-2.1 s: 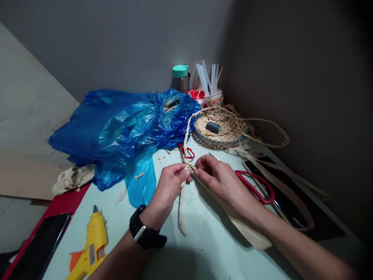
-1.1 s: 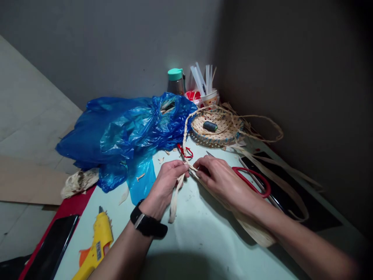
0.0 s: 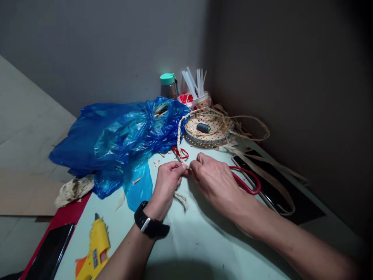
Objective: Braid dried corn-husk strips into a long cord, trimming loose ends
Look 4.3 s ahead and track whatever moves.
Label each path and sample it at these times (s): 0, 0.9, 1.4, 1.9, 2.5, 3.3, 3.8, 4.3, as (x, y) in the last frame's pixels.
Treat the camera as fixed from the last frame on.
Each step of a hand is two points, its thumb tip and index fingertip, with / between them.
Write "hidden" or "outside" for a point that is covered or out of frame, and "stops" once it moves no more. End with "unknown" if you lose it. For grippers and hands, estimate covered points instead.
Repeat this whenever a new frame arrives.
braided corn-husk cord: (178, 146) (172, 153) (172, 151) (173, 153) (173, 149) (174, 150) (175, 151) (177, 152)
left hand: (188, 166)/(187, 172) (181, 171)/(179, 173) (179, 173)/(177, 163) (176, 173)/(177, 180) (180, 178)/(183, 179) (177, 166)/(180, 169) (184, 173)/(180, 169) (185, 173)/(181, 179)
right hand: (199, 173)/(197, 177) (187, 168)/(182, 165) (177, 169)/(184, 180) (182, 172)/(185, 183) (183, 171)/(190, 179) (180, 169)/(184, 179) (183, 173)/(181, 177) (188, 176)/(186, 181)

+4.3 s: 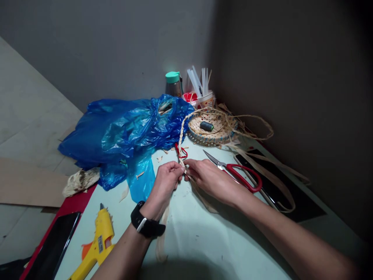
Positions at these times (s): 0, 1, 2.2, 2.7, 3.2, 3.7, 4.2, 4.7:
left hand: (187, 168)/(183, 174) (185, 172)/(180, 170) (178, 172)/(182, 176) (180, 185)/(186, 179) (186, 188)/(194, 184) (189, 170)/(187, 174) (188, 171)/(186, 183) (185, 173)/(185, 179)
right hand: (190, 171)/(188, 177) (186, 176)/(189, 182) (187, 171)/(190, 183) (186, 172)/(193, 180) (184, 171)/(189, 179) (188, 172)/(190, 182) (196, 176)/(196, 180) (186, 180)/(188, 182)

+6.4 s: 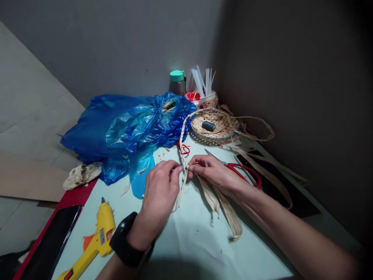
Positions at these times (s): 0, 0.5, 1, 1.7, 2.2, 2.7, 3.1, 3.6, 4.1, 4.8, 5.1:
left hand: (186, 171)/(188, 176) (192, 175)/(188, 174) (189, 173)/(186, 178) (189, 171)/(183, 175) (189, 173)/(186, 176) (188, 172)/(186, 177) (189, 172)/(188, 179) (182, 175)/(182, 186) (183, 185)/(189, 184) (191, 172)/(191, 174) (189, 174)/(189, 180)
right hand: (189, 168)/(190, 172) (188, 171)/(188, 173) (194, 173)/(198, 178) (193, 191)/(184, 182) (187, 170)/(186, 177) (190, 164)/(186, 169) (193, 166)/(196, 175) (186, 171)/(189, 182) (186, 173)/(194, 182) (187, 174)/(186, 185) (191, 176)/(192, 185)

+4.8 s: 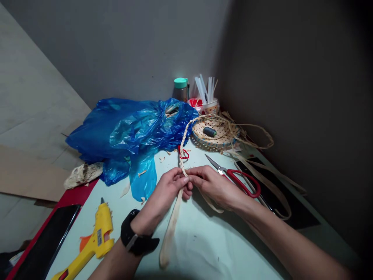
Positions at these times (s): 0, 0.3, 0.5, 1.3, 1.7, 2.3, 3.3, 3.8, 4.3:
left hand: (190, 176)/(191, 178) (188, 178)/(188, 184) (188, 181)/(188, 188) (191, 184)/(188, 188) (192, 182)/(191, 184) (194, 186)/(193, 171) (192, 186)/(191, 180) (186, 185)/(189, 193) (193, 190)/(192, 199)
right hand: (187, 178)/(185, 189) (190, 180)/(191, 189) (193, 183)/(194, 188) (195, 197)/(188, 195) (194, 183)/(195, 190) (189, 179)/(188, 180) (191, 178)/(195, 186) (192, 179)/(194, 189) (191, 179)/(193, 189)

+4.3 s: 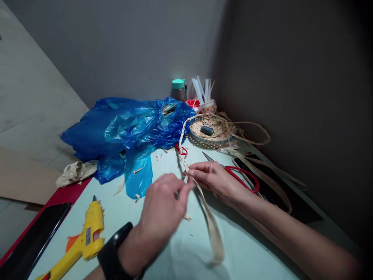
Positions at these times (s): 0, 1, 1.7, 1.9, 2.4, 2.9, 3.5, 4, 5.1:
braided corn-husk cord: (181, 152) (180, 155) (179, 156) stops
left hand: (189, 185)/(188, 195) (188, 179)/(187, 181) (187, 178)/(189, 185) (186, 178)/(186, 185) (188, 179)/(187, 179) (181, 182)/(182, 179) (193, 202)/(198, 208) (192, 179)/(191, 182) (187, 182)/(186, 191)
right hand: (186, 173)/(189, 185) (195, 176)/(197, 187) (196, 193)/(191, 193) (189, 197)/(184, 195) (185, 178)/(187, 189) (185, 180)/(192, 193) (186, 181)/(185, 192) (186, 183)/(186, 194) (197, 180)/(201, 188)

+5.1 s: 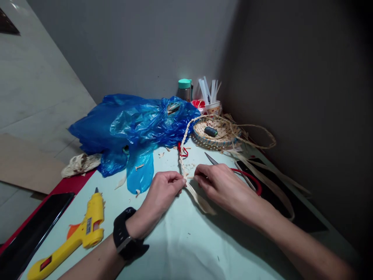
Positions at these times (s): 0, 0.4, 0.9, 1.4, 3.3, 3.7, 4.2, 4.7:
braided corn-husk cord: (181, 156) (180, 155) (181, 154) (183, 150) hidden (183, 161) (182, 146) (183, 145)
loose corn-husk strip: (275, 188) (275, 188) (275, 188) (275, 188) (271, 150) (210, 167) (178, 176) (186, 185)
left hand: (188, 180)/(186, 189) (185, 182)/(185, 189) (188, 183)/(191, 190) (181, 180)/(178, 195) (314, 126)/(318, 119) (223, 126)/(235, 123) (180, 174)/(196, 172) (186, 225)/(200, 211)
right hand: (197, 179)/(201, 188) (197, 207)/(181, 192) (185, 179)/(189, 191) (186, 176)/(191, 193) unknown

